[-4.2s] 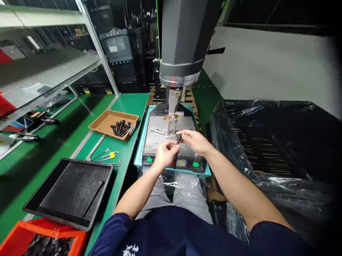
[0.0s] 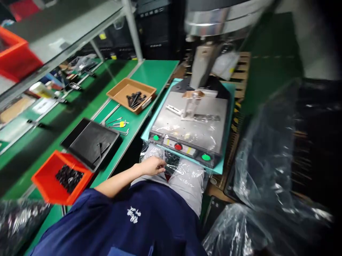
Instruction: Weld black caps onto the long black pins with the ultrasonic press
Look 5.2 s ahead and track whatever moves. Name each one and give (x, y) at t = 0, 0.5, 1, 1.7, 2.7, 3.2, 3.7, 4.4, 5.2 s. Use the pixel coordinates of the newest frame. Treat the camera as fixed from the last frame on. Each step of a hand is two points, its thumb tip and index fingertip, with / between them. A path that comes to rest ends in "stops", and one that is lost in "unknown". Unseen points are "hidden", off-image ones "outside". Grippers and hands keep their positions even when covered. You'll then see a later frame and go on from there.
long black pin: hidden hidden (163, 170) (152, 163) (153, 151) (156, 150) (164, 145) (188, 105) (190, 102)
small black cap: hidden hidden hidden hidden (148, 140) (153, 141) (162, 136) (190, 94) (194, 93)
clear plastic film: (179, 169) (160, 165) (171, 165) stops
left hand: (164, 170)/(165, 168) (135, 159)/(138, 157) (73, 176)/(74, 172) (75, 161)/(76, 155) (143, 143)/(148, 138) (148, 147)/(151, 136) (158, 139)/(161, 132) (190, 96)/(191, 91) (195, 93)/(193, 94)

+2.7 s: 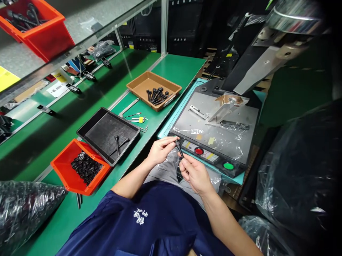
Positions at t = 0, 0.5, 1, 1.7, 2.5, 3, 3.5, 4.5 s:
long black pin: (181, 153) (184, 153) (196, 149) (225, 109) (225, 106) stops
small black cap: (177, 141) (182, 142) (195, 138) (233, 97) stops
clear plastic film: (200, 174) (200, 174) (200, 174) (200, 174) (200, 174) (200, 174) (210, 141) (223, 123)
left hand: (176, 144)/(180, 139) (182, 149)/(184, 138) (197, 142)/(197, 135) (235, 100)/(236, 94) (238, 97)/(235, 98) (238, 96)/(233, 98) (199, 93)/(200, 93) (221, 118)/(211, 121)
right hand: (182, 158)/(176, 154) (185, 158)/(182, 149) (195, 155)/(197, 144) (221, 151)/(228, 143) (226, 161)/(228, 154) (226, 163)/(228, 156) (246, 144)/(249, 142) (236, 130)/(237, 128)

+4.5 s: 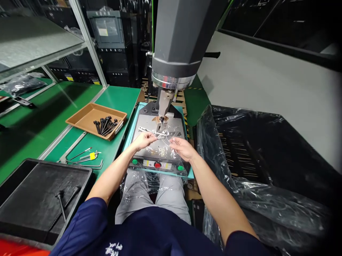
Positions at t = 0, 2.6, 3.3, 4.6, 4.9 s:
clear plastic film: (163, 141) (164, 133) (163, 136) (163, 136) (161, 138)
left hand: (159, 138)/(155, 141) (135, 106)/(132, 105) (135, 162)/(126, 153) (135, 164)/(131, 155) (128, 156)/(127, 155)
right hand: (170, 146)/(171, 142) (196, 138)/(197, 138) (181, 169)/(189, 163) (185, 168)/(192, 161) (186, 144)/(194, 138)

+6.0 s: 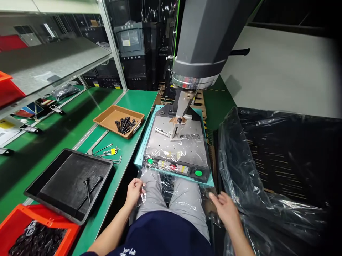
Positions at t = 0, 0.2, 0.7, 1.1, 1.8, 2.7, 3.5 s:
long black pin: (177, 127) (177, 127) (177, 127) (178, 129) (174, 162) (171, 165) (171, 164)
small black cap: (180, 120) (180, 120) (179, 119) (179, 120) (177, 146) (171, 148) (168, 149)
clear plastic film: (175, 171) (175, 165) (176, 169) (177, 170) (179, 160) (183, 160) (184, 162)
left hand: (143, 180)/(142, 184) (145, 179)/(143, 183) (144, 181)/(141, 180) (144, 181)/(141, 180) (171, 153)/(169, 147) (169, 150)/(168, 146) (166, 150)/(166, 147)
right hand: (211, 190)/(218, 191) (207, 154)/(207, 152) (179, 121)/(178, 119) (179, 120)/(178, 120) (179, 147)/(175, 144) (171, 163)/(168, 164) (167, 164)/(171, 163)

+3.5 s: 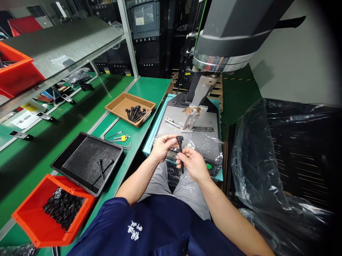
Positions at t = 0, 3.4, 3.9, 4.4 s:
long black pin: (181, 154) (103, 170) stops
clear plastic film: (195, 153) (194, 151) (187, 155) (158, 169)
left hand: (178, 140)/(178, 137) (152, 158)/(152, 156) (186, 161)/(187, 153) (43, 220)/(50, 210)

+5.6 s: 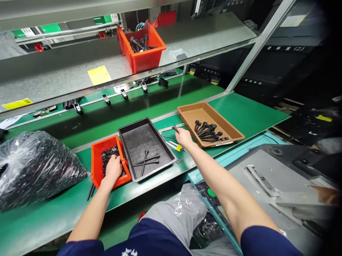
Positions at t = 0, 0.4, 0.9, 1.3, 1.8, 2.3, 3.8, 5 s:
long black pin: (178, 132) (173, 134) (185, 147) (198, 163) (226, 196) (229, 250) (289, 255) outside
small black cap: hidden hidden hidden hidden hidden (221, 201) (292, 244) outside
hex key set in yellow holder: (177, 147) (177, 147) (184, 149) (189, 142) stops
flat metal hook wrench: (169, 129) (176, 133) (182, 141) (185, 137) (189, 137) stops
left hand: (120, 161)/(121, 161) (120, 162)/(122, 163) (131, 157)/(133, 158) (135, 152)/(137, 151) (132, 152)/(131, 148) (222, 200)/(219, 195) outside/(307, 250) outside
right hand: (177, 132)/(176, 133) (171, 133)/(173, 134) (182, 150)/(182, 144) (189, 146)/(188, 142) (217, 191)/(213, 189) (229, 235)/(215, 226) outside/(265, 247) outside/(304, 253)

